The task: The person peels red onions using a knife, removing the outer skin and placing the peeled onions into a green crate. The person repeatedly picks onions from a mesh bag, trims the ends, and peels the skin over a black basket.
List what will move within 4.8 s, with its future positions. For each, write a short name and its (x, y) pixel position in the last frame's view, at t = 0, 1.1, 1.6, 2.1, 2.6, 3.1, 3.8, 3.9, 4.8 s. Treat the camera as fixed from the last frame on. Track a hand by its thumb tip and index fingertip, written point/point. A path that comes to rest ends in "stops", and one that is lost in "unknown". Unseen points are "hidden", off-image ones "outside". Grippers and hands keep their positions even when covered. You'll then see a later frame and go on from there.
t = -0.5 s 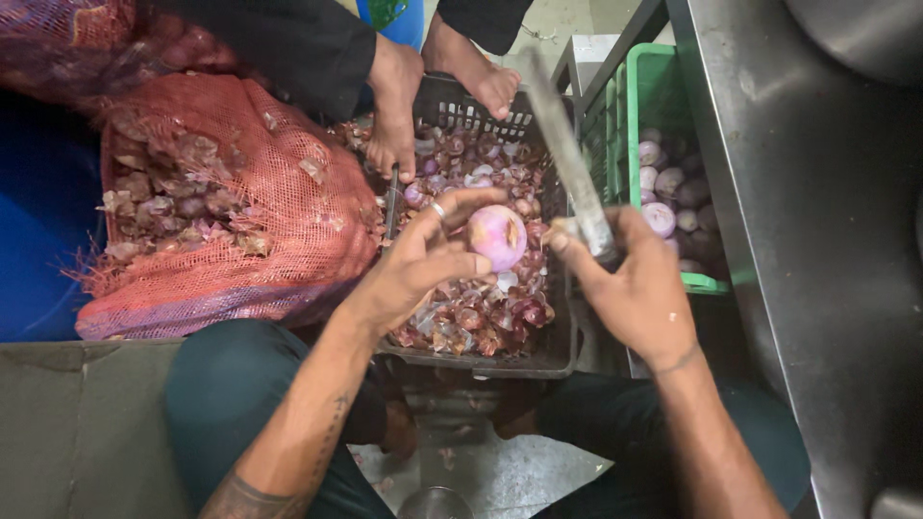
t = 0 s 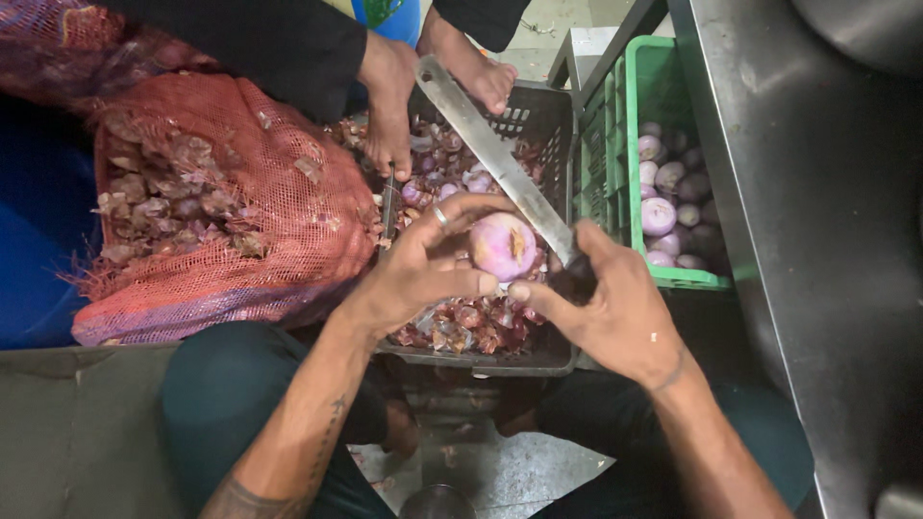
long steel knife: (502, 164) (479, 162) (479, 159) (541, 145) (520, 154) stops
red onion: (503, 247) (515, 243) (507, 232) (484, 206) (517, 235) (526, 242) (523, 234) (524, 241) (474, 196)
left hand: (489, 285)/(505, 209) (503, 280)/(513, 208) (513, 264)/(488, 212) (456, 211)/(473, 174) (493, 261)/(520, 200) (508, 270)/(527, 209) (506, 265)/(520, 201) (506, 268)/(518, 209) (472, 218)/(452, 173)
right hand: (524, 290)/(566, 272) (520, 272)/(515, 255) (528, 239)/(531, 275) (540, 236)/(584, 249) (518, 269)/(532, 254) (520, 264)/(538, 249) (522, 253)/(530, 268) (526, 256)/(528, 260) (576, 219)/(569, 236)

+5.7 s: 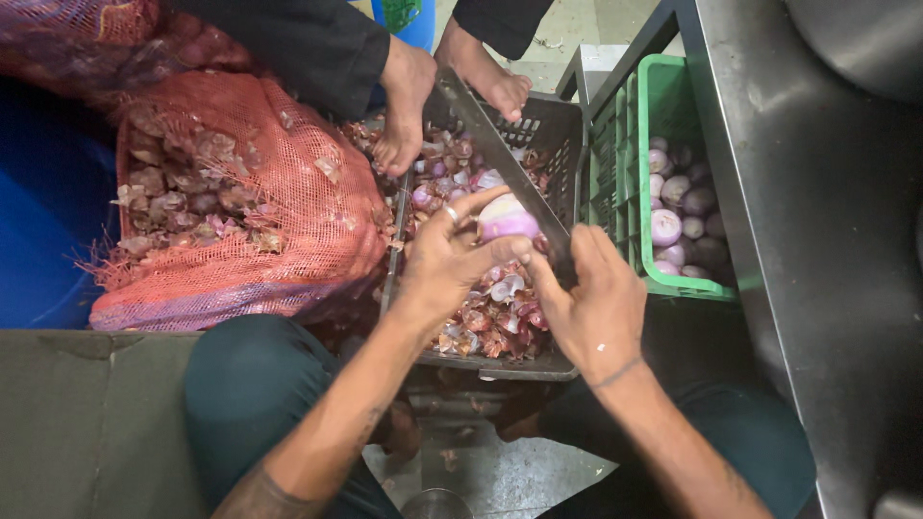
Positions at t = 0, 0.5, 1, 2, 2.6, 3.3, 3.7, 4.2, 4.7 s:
long steel knife: (508, 169) (528, 160) (523, 170) (515, 250) (528, 183) (636, 138) (531, 186) (548, 166) (608, 151)
red onion: (508, 225) (520, 229) (499, 230) (467, 205) (520, 247) (515, 249) (523, 253) (519, 256) (502, 224)
left hand: (522, 246)/(512, 194) (517, 245)/(518, 193) (517, 254)/(489, 209) (438, 193)/(477, 192) (522, 266)/(523, 221) (517, 269)/(517, 219) (520, 251)/(514, 231) (513, 248)/(533, 242) (475, 212)/(502, 215)
right hand: (523, 252)/(567, 260) (550, 238)/(557, 277) (564, 249)/(576, 303) (560, 282)/(571, 296) (548, 269)/(555, 240) (611, 232)/(619, 240) (551, 274)/(553, 252) (566, 260)/(567, 259) (610, 237)/(624, 240)

